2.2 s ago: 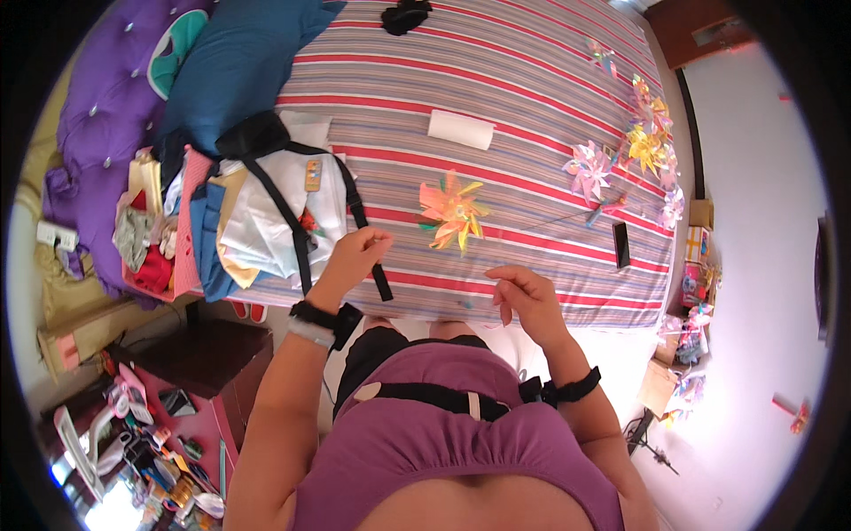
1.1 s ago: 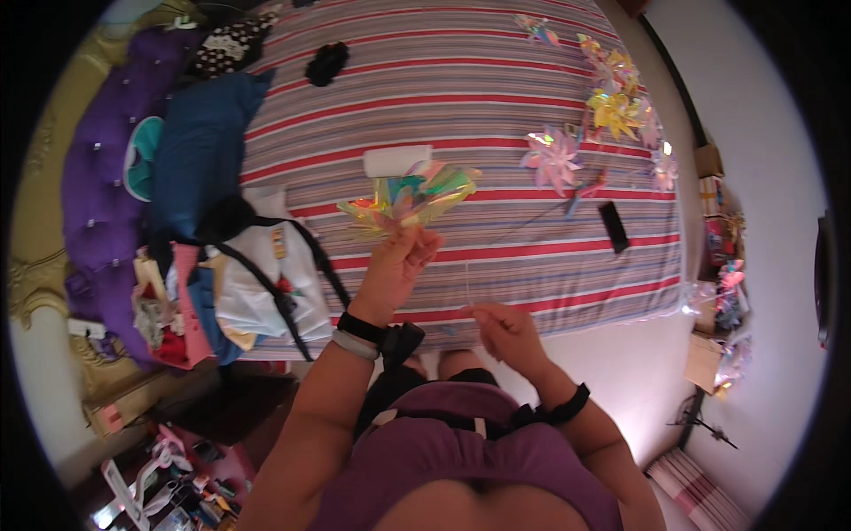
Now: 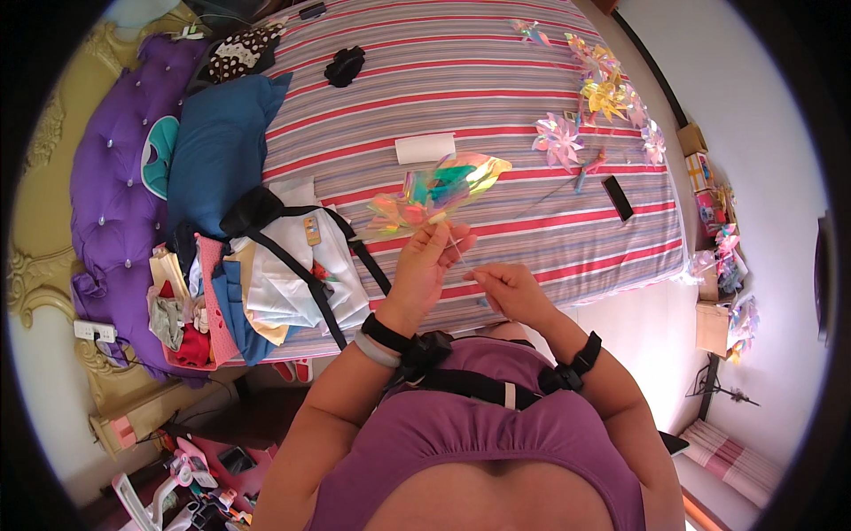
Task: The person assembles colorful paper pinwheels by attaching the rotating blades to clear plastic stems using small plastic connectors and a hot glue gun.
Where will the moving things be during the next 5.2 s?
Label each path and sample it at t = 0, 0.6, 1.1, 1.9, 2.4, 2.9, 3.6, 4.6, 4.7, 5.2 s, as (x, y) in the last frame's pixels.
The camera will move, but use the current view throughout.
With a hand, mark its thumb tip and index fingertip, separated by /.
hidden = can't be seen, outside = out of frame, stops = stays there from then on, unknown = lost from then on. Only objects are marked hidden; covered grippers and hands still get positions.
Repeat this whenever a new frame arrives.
iridescent orange-yellow pinwheel with blue handle: (436, 194) (458, 200) (482, 202) (480, 201) (494, 186) (489, 184) (498, 286) (457, 304) (459, 302) (487, 304)
thin clear plastic pin: (460, 255) (481, 250) hidden hidden hidden hidden hidden hidden hidden hidden
left hand: (440, 227)/(453, 224) (458, 228)/(471, 232) (478, 226)/(488, 228) (482, 230)/(499, 236) (493, 216)/(508, 219) (491, 211)/(506, 216) (465, 284)/(465, 292) (373, 256)/(413, 281) (366, 247)/(411, 271) (395, 246)/(440, 275)
right hand: (479, 278)/(467, 281) (493, 258)/(483, 243) (492, 269)/(496, 265) (485, 265)/(495, 259) (499, 250)/(504, 251) (492, 258)/(495, 238) (518, 278)/(512, 264) (485, 287)/(479, 280) (494, 284)/(488, 265) (529, 300)/(515, 269)

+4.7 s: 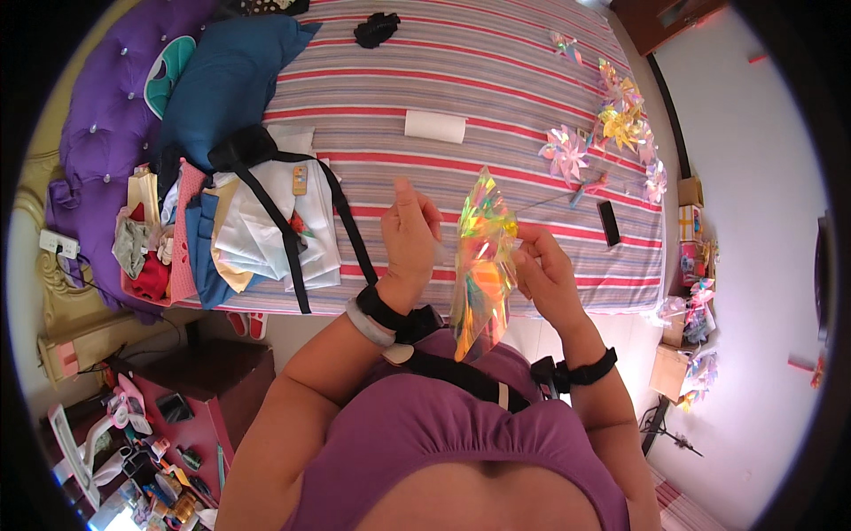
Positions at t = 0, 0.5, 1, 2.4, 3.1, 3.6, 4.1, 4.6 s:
iridescent orange-yellow pinwheel with blue handle: (484, 260) (518, 264) (513, 281) (551, 261) (568, 265) (576, 278) (582, 292) (585, 273)
left hand: (398, 182)/(433, 222) (446, 178)/(477, 223) (461, 182)/(483, 200) (500, 227)/(496, 181) (516, 249)/(524, 205) (507, 246)/(518, 217) (515, 265)/(513, 244) (507, 260)/(506, 255)
right hand: (515, 253)/(510, 235) (557, 270)/(546, 239) (518, 322)/(518, 271) (577, 251)/(562, 218) (590, 262)/(584, 225) (600, 269)/(594, 230) (594, 276)/(586, 243) (597, 280)/(586, 259)

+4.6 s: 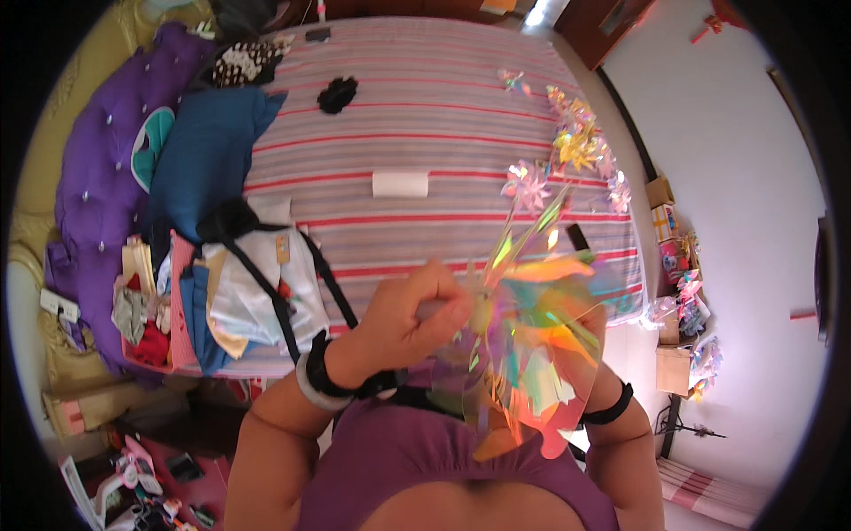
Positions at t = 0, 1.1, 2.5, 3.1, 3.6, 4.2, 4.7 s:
iridescent orange-yellow pinwheel with blue handle: (525, 319) (442, 299) (476, 289) (148, 390) (517, 252) (533, 282) (540, 236)
left hand: (454, 323)/(454, 319) (409, 232)/(412, 248) (415, 250)/(430, 213) (266, 348)/(273, 294) (436, 227)/(427, 156) (454, 249)/(457, 209) (480, 200)/(488, 177)
right hand: (540, 320)/(528, 305) (487, 295)/(500, 282) (494, 307)/(509, 297) (349, 397)/(324, 371) (496, 297)/(502, 282) (497, 329)/(504, 322) (530, 287)/(535, 286)

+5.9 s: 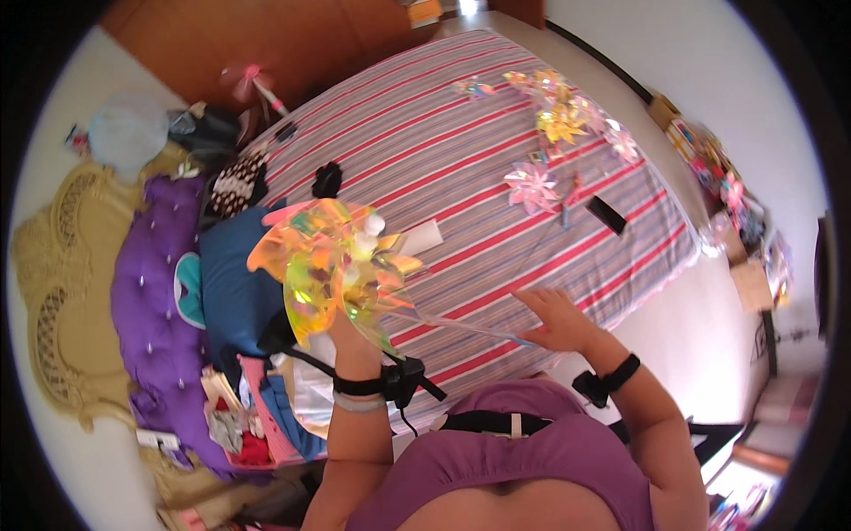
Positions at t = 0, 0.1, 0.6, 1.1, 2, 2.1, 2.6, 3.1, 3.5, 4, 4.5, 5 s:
iridescent orange-yellow pinwheel with blue handle: (335, 265) (350, 262) (603, 166) (566, 103) (490, 123) stops
pink pinwheel head: (531, 187) (531, 187) (531, 187) (531, 187) (531, 187) (531, 187) (531, 187) (531, 187) (522, 197) (519, 202) (500, 220) (449, 329)
thin clear plastic pin: hidden hidden hidden hidden hidden hidden hidden (601, 197) (601, 197) (607, 203) (533, 271) hidden
left hand: (335, 276)/(343, 253) (351, 269)/(359, 250) (704, 312)/(694, 187) (690, 182)/(688, 120) (636, 152)/(632, 131) (590, 166)/(609, 190) (473, 302)/(467, 311) (493, 267)/(491, 265) (509, 229)/(500, 235) (507, 229)/(500, 234) (484, 261)/(477, 262) (458, 366)/(448, 357)
right hand: (528, 341)/(525, 308) (542, 357)/(546, 345) (621, 283)/(623, 283) (594, 193)/(595, 190) (564, 329)/(568, 333) (578, 362)/(580, 363) (590, 279)/(588, 276) (600, 205)/(603, 196) (588, 190)/(593, 180) (598, 196)/(600, 194) (549, 245)/(543, 241) (490, 316)/(486, 310)

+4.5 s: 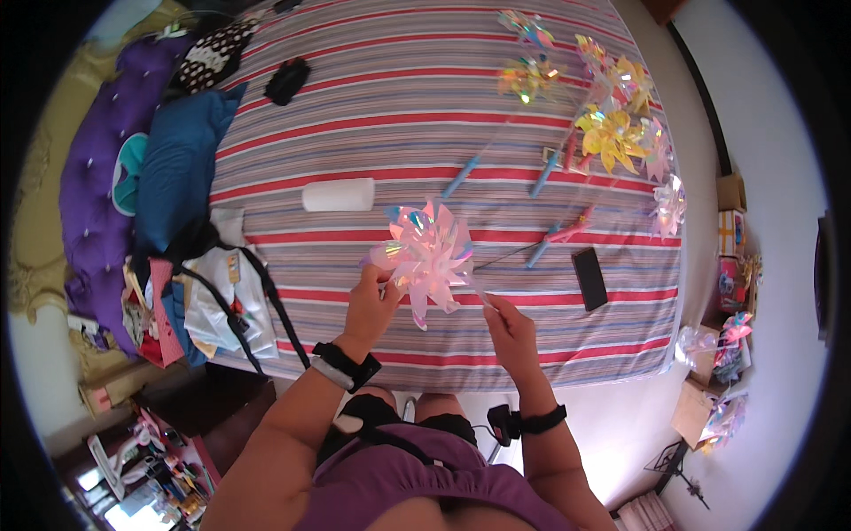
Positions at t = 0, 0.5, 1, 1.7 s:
pink pinwheel head: (425, 259) (239, 416) (196, 497) (192, 513)
left hand: (396, 282)/(387, 278) (292, 407)/(284, 394) (224, 511)/(210, 504) (179, 515)/(170, 491)
right hand: (489, 312)/(487, 299) (341, 382)/(347, 366) (252, 453)/(247, 448) (220, 487)/(212, 476)

